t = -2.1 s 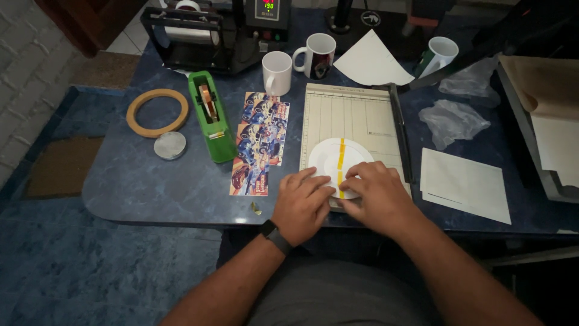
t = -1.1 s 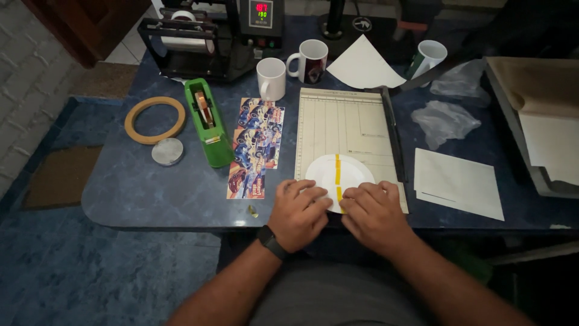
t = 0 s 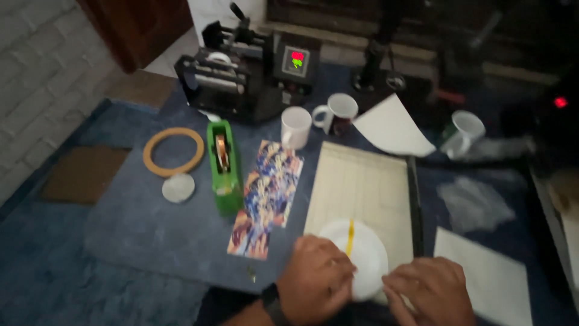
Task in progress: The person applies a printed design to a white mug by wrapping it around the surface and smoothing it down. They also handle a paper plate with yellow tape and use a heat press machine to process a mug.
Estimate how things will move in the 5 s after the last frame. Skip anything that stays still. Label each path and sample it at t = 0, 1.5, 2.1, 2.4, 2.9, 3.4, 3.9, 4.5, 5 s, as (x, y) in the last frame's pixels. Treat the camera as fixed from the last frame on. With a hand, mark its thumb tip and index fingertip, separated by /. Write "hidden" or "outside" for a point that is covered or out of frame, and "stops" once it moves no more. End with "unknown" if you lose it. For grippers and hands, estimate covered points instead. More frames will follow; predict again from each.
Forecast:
white mug with blue label print: (218, 72) (218, 72) (218, 72) (218, 72) (218, 72) (218, 72) (218, 72) (233, 63) (284, 86)
white transfer paper with yellow tape: (216, 78) (216, 78) (216, 78) (216, 78) (216, 78) (216, 78) (216, 78) (232, 68) (283, 91)
black mug press lever: (238, 13) (238, 13) (238, 13) (238, 13) (250, 5) outside (264, 6) (261, 22) (261, 22)
left hand: (353, 276)/(355, 272) (197, 92)/(202, 90) (213, 72)/(211, 56) (209, 79)/(212, 64) (208, 84)/(215, 63) (207, 78)/(214, 59) (205, 73)/(213, 56) (208, 83)/(214, 58) (203, 76)/(212, 53)
right hand: (386, 286)/(385, 283) (351, 191)/(346, 178) (268, 112)/(272, 117) (240, 13)/(249, 5) outside/(251, 2) outside (261, 19)/(262, 14) (230, 45)/(234, 50) (280, 69)/(281, 72)

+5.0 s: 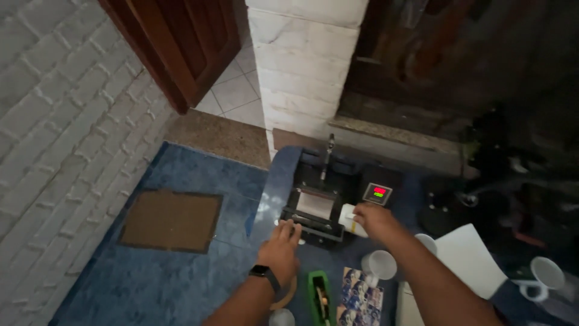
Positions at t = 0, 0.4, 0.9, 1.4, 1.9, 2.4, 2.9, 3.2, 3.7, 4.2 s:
white mug with blue label print: (354, 219) (385, 229) (444, 296) outside outside outside outside outside outside outside
white transfer paper with yellow tape: (352, 222) (385, 229) (443, 295) outside outside outside outside outside outside outside
left hand: (294, 259)/(299, 226) (296, 260)/(299, 227) (305, 262)/(302, 232) outside outside outside outside outside outside outside
right hand: (355, 217)/(354, 214) (401, 260)/(395, 253) outside outside outside outside outside outside outside outside

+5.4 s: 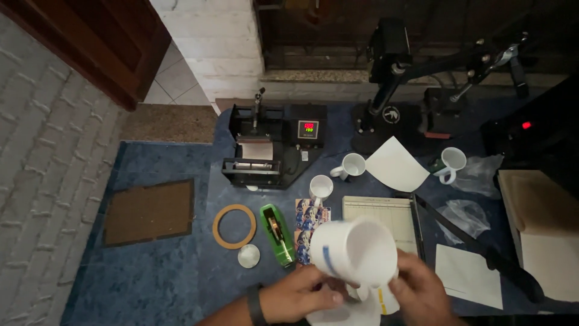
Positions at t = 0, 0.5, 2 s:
white mug with blue label print: (353, 253) (347, 222) (345, 204)
white transfer paper with yellow tape: (344, 311) (391, 283) (400, 309)
left hand: (341, 296)/(352, 286) (353, 316)/(364, 291) (367, 305)/(358, 318)
right hand: (390, 277)/(383, 260) (393, 245)/(382, 231) (376, 227)/(367, 236)

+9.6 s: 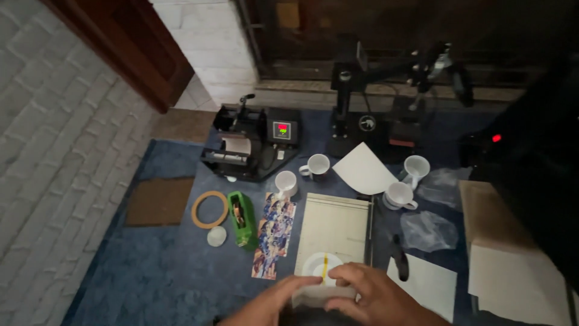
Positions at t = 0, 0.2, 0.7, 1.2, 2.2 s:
white transfer paper with yellow tape: (324, 294) (316, 296) (282, 261) (265, 278) (364, 171)
left hand: outside/(324, 277) (303, 294)/(302, 298) (285, 282)/(301, 249) (288, 274)/(270, 292) (247, 304)/(244, 295)
right hand: (329, 309)/(330, 271) (315, 304)/(328, 257) (282, 300)/(274, 273) (294, 317)/(289, 303) (383, 174)/(385, 170)

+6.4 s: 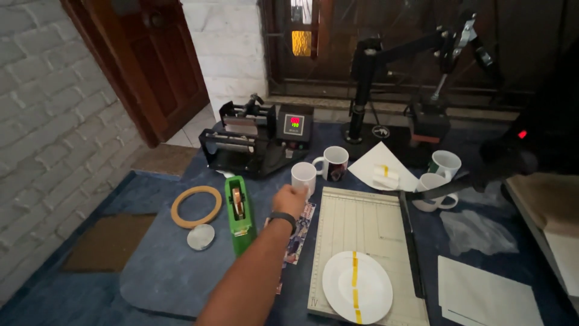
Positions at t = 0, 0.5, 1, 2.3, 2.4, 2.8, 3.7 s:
plain white mug: (304, 178) (297, 181) outside outside outside outside outside
colorful printed design strip: hidden (272, 267) (272, 267) (271, 254) (271, 257) (296, 249) outside
left hand: (307, 189)/(299, 194) (296, 199)/(299, 208) outside outside outside outside outside

